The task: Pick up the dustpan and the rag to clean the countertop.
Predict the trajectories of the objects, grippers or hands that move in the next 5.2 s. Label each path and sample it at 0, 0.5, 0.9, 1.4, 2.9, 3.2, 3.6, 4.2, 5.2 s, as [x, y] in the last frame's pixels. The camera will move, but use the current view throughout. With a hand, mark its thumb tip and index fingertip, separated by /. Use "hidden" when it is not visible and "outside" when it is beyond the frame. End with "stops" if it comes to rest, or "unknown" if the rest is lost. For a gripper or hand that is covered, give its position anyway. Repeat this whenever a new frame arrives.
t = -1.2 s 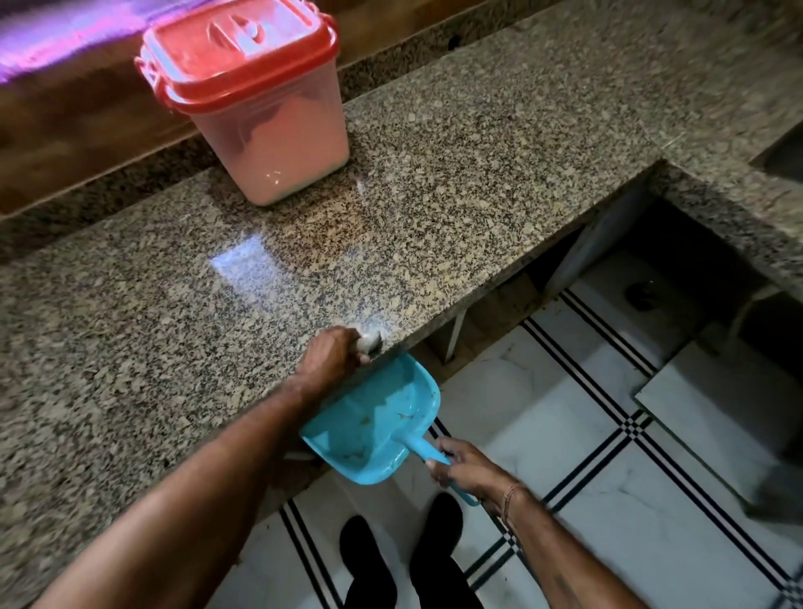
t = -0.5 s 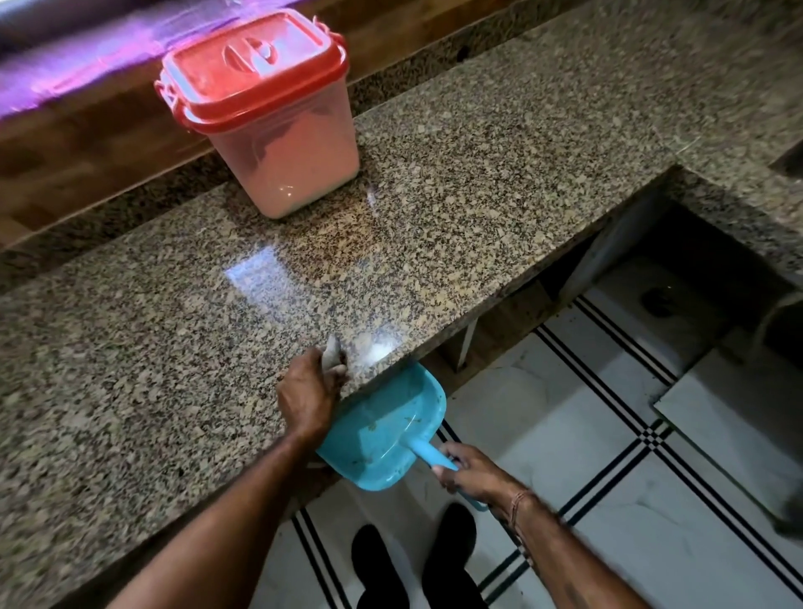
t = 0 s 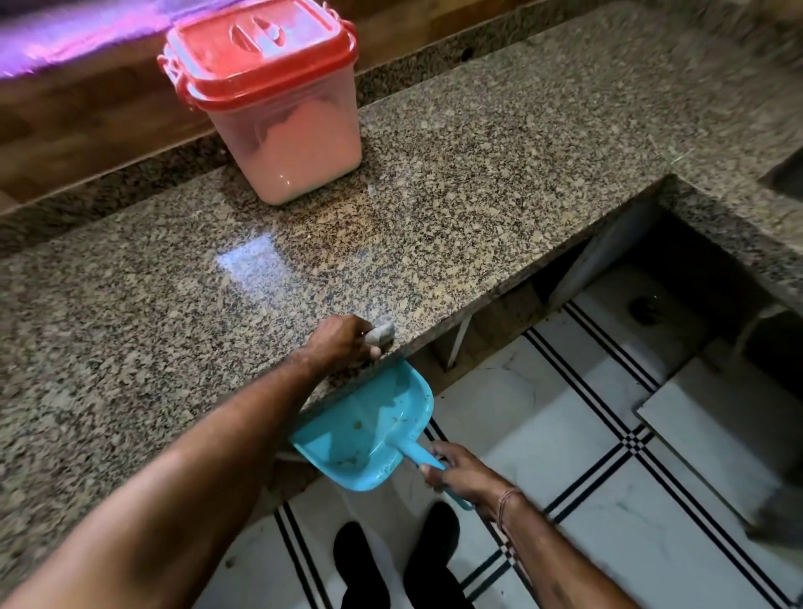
blue plastic dustpan: [369, 427] [354, 466] outside outside outside outside outside hidden hidden
white rag with dark stripes: [379, 335] [377, 407] [169, 592] outside outside outside outside outside outside
left hand: [377, 352]/[372, 338] [373, 412]/[365, 411] [191, 594]/outside outside outside outside outside outside outside
right hand: [421, 470]/[426, 470] [420, 492]/[423, 493] [331, 600]/[336, 599] outside outside outside outside outside outside

